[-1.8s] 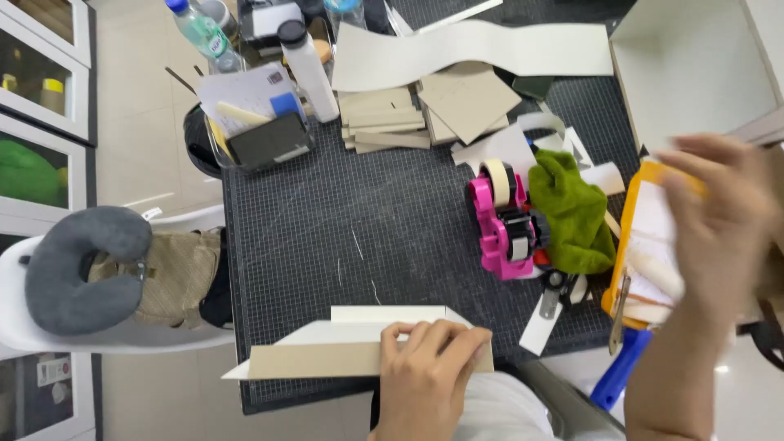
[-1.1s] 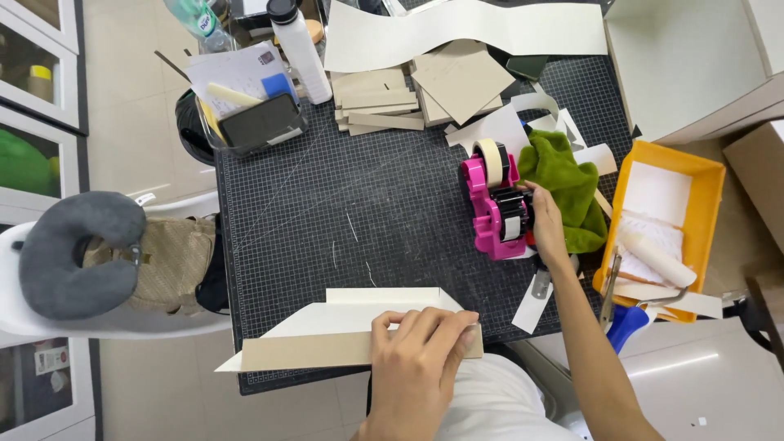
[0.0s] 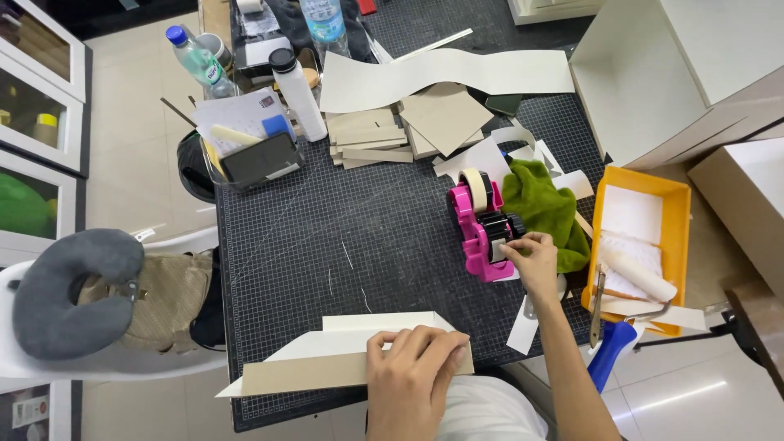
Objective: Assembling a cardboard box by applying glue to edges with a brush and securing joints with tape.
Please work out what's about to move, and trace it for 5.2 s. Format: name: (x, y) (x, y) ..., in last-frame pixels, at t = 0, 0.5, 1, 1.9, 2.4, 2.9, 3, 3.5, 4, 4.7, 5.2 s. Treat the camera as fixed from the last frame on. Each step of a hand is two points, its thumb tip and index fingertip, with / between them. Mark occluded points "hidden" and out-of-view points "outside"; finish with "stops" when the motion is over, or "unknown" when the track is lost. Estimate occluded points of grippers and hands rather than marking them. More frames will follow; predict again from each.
folded cardboard box piece: (348, 355) (348, 361) (351, 352) (363, 361) (364, 365) (371, 366) (370, 365) (369, 362) (370, 360) (374, 355) (377, 351)
piece of masking tape: (497, 250) (499, 250) (501, 243) (497, 383) (488, 389) (475, 392) (474, 391) (472, 388) (472, 391) (481, 382) (470, 378)
left hand: (461, 346)/(465, 345) (462, 350)/(466, 349) (462, 344)/(470, 339) (441, 375)/(473, 354) (432, 387)/(470, 360) (426, 403)/(473, 375) (425, 402)/(471, 373) (423, 400)/(467, 373) (428, 391)/(465, 372) (446, 361)/(452, 348) (452, 358)/(451, 340)
right hand: (501, 245)/(505, 247) (503, 245)/(506, 247) (508, 247)/(511, 245) (508, 381)/(510, 385) (497, 382)/(489, 366) (489, 391)/(482, 334) (488, 391)/(483, 333) (485, 389)/(481, 329) (487, 389)/(477, 325) (511, 349)/(498, 338) (485, 366)/(474, 394)

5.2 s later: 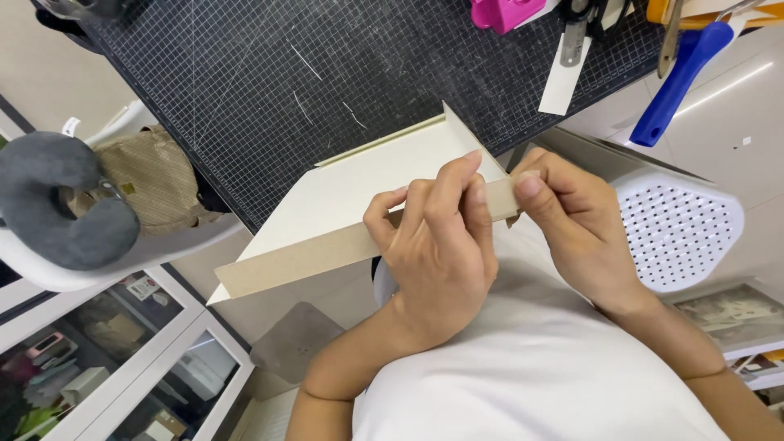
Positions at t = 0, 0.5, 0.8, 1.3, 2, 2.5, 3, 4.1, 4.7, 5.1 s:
folded cardboard box piece: (363, 206) (361, 211) (345, 230) (338, 215) (337, 236) (348, 227) (364, 221) (403, 184) (245, 125) (291, 123)
wooden-handled glue brush: (671, 31) (671, 31) (671, 31) (671, 31) (671, 31) (671, 31) (671, 31) (671, 31) outside outside
piece of masking tape: (505, 197) (512, 196) (507, 197) (499, 199) (494, 211) (501, 206) (508, 201) (481, 153) outside (97, 70)
left hand: (474, 184)/(467, 159) (483, 191)/(506, 169) (486, 213)/(509, 184) (493, 186)/(492, 191) (491, 198)/(489, 181) (496, 202)/(484, 184) (503, 191)/(493, 181) (352, 230)/(339, 183) (226, 210)/(175, 200) (311, 165)/(222, 168)
right hand: (525, 177)/(512, 214) (533, 169)/(502, 207) (512, 180)/(523, 216) (519, 156)/(513, 202) (509, 172)/(501, 195) (502, 171)/(482, 179) (512, 148)/(486, 185) (502, 109)/(475, 134) (705, 1)/outside outside

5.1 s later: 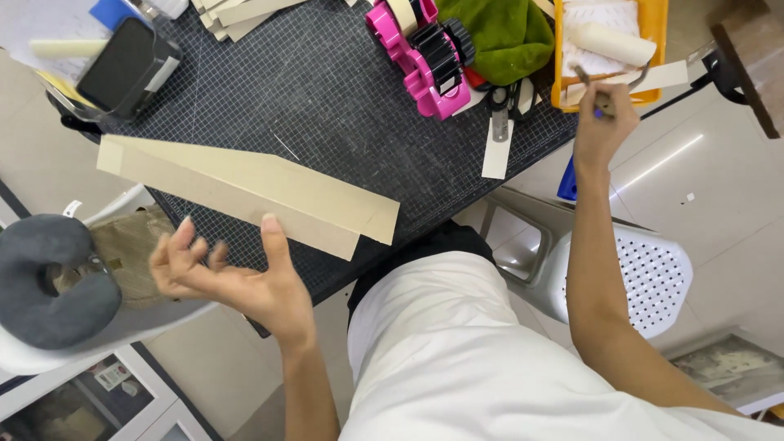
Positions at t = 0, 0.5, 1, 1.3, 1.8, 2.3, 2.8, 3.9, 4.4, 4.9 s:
folded cardboard box piece: (251, 190) (219, 191) (223, 210) (223, 207) (226, 204) (229, 201) (228, 199) (234, 182) (260, 255) (284, 269)
wooden-handled glue brush: (594, 93) (568, 85) (471, 185) (474, 195) (480, 191) (481, 190) (491, 187) (392, 184) (426, 172) (436, 180)
piece of masking tape: (110, 157) hidden hidden hidden hidden hidden hidden hidden (154, 306) (196, 327)
left hand: (266, 220)/(195, 224) (338, 219)/(334, 211) (321, 219)/(330, 224) (325, 215)/(332, 222) (328, 211)/(334, 219) (332, 209)/(334, 216) (329, 206)/(335, 215) (352, 242)/(345, 216) (375, 222)/(360, 203) (390, 221)/(375, 203)
right hand: (593, 82)/(589, 94) (583, 81)/(585, 94) (493, 169)/(492, 162) (502, 174)/(507, 173) (491, 171)/(498, 174) (509, 169)/(508, 169) (508, 165)/(517, 166) (403, 254)/(390, 216) (387, 202)/(393, 203) (395, 218)/(394, 199)

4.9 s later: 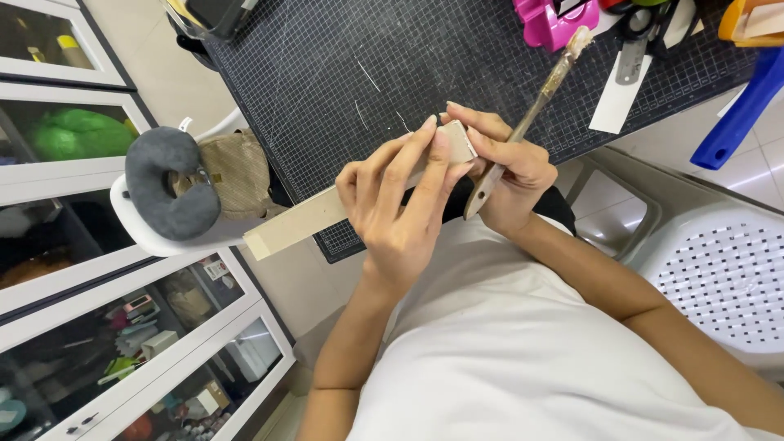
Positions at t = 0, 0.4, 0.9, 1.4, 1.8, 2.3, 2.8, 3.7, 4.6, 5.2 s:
folded cardboard box piece: (343, 202) (342, 201) (363, 194) (366, 189) (368, 189) (369, 190) (367, 190) (375, 187) (381, 187) (384, 188)
wooden-handled glue brush: (528, 120) (533, 121) (541, 124) (547, 130) (547, 131) (547, 131) (546, 132) (557, 135) (651, 53) (579, 120)
piece of masking tape: (256, 244) (256, 235) (274, 228) (282, 216) (286, 215) (287, 217) (287, 216) (283, 216) (272, 229) (275, 231)
left hand: (463, 165)/(448, 141) (460, 167)/(450, 144) (471, 163)/(468, 149) (468, 168)/(470, 150) (471, 167)/(472, 151) (474, 165)/(474, 150) (478, 158)/(477, 150) (481, 161)/(482, 154) (480, 157)/(468, 175) (483, 164)/(461, 202)
right hand: (470, 163)/(471, 139) (475, 163)/(475, 148) (486, 168)/(488, 154) (495, 166)/(479, 161) (499, 166)/(483, 160) (496, 165)/(484, 158) (498, 166)/(482, 161) (496, 176)/(480, 164) (768, 85)/(614, 133) (650, 87)/(590, 109)

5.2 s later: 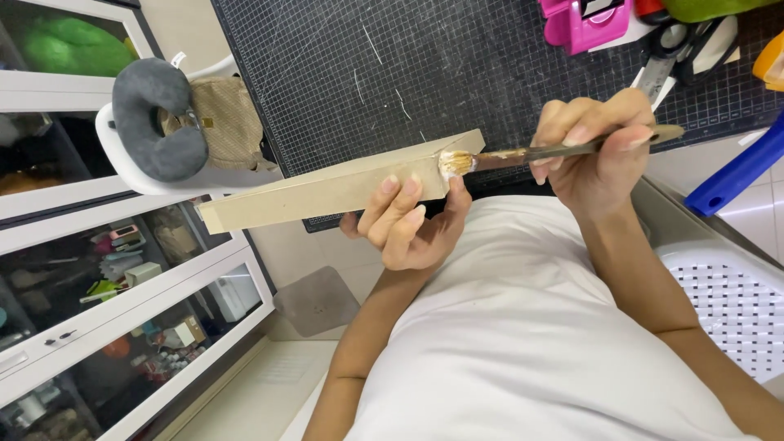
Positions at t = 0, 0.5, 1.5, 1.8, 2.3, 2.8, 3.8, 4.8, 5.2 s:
folded cardboard box piece: (341, 186) (339, 189) (339, 193) (338, 193) (336, 194) (334, 198) (319, 193) (295, 201) (297, 202)
wooden-handled glue brush: (561, 149) (561, 175) (561, 140) (565, 142) (572, 139) (572, 146) (735, 49) stops
piece of masking tape: (211, 218) (210, 219) (213, 227) (215, 227) (210, 227) (210, 230) (199, 219) (182, 231) (185, 235)
piece of masking tape: hidden hidden hidden hidden hidden hidden hidden (555, 57) (456, 190)
left hand: (454, 176)/(418, 216) (464, 178)/(425, 216) (460, 179)/(424, 224) (460, 181)/(425, 222) (456, 179)/(424, 220) (454, 179)/(424, 222) (451, 173)/(415, 184) (412, 202)/(409, 193) (411, 203)/(402, 189)
right hand: (637, 136)/(572, 142) (617, 154)/(563, 172) (622, 117)/(569, 138) (612, 132)/(567, 140) (627, 137)/(576, 141) (614, 127)/(568, 145) outside (567, 51)/(565, 52) (458, 176)/(472, 166)

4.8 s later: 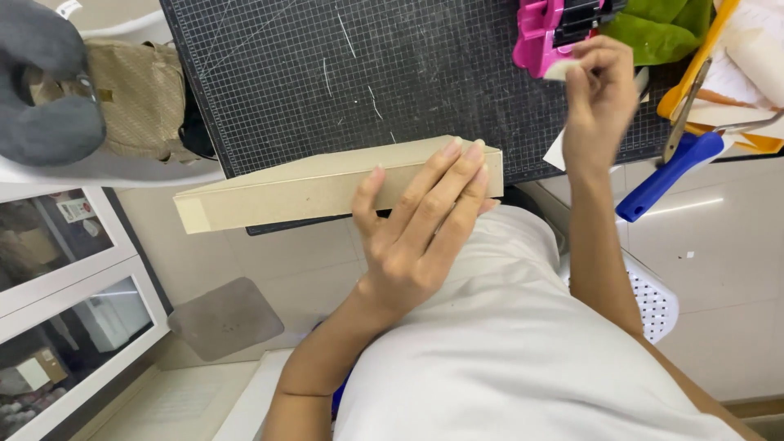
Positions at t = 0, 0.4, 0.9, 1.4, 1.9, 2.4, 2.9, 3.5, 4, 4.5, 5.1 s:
folded cardboard box piece: (343, 184) (340, 186) (347, 190) (349, 192) (346, 193) (346, 191) (346, 192) (346, 190) (346, 192) (348, 195) (357, 194)
piece of masking tape: (192, 214) (189, 221) (201, 234) (203, 237) (203, 241) (203, 241) (204, 242) (203, 240) (203, 242) (209, 244) (213, 242)
piece of masking tape: (561, 70) (538, 177) (550, 175) (527, 179) (500, 191) (496, 192) (497, 193) (498, 194) (497, 187) (507, 184) (520, 177)
left hand: (492, 188)/(486, 178) (484, 190)/(479, 174) (483, 197)/(475, 183) (488, 199)/(478, 187) (485, 210)/(458, 217) (488, 206)/(464, 216) (488, 204)/(474, 214) (470, 195)/(474, 223) (451, 191)/(468, 233) (454, 184)/(456, 217) (478, 153)/(495, 176)
right hand: (570, 66)/(573, 66) (544, 163)/(560, 153) (568, 157)/(589, 154) (546, 177)/(559, 153) (517, 187)/(536, 101) (514, 194)/(539, 116) (515, 193)/(537, 118) (512, 193)/(534, 120) (489, 188)/(487, 132) (466, 157)/(485, 165) (468, 149)/(497, 157)

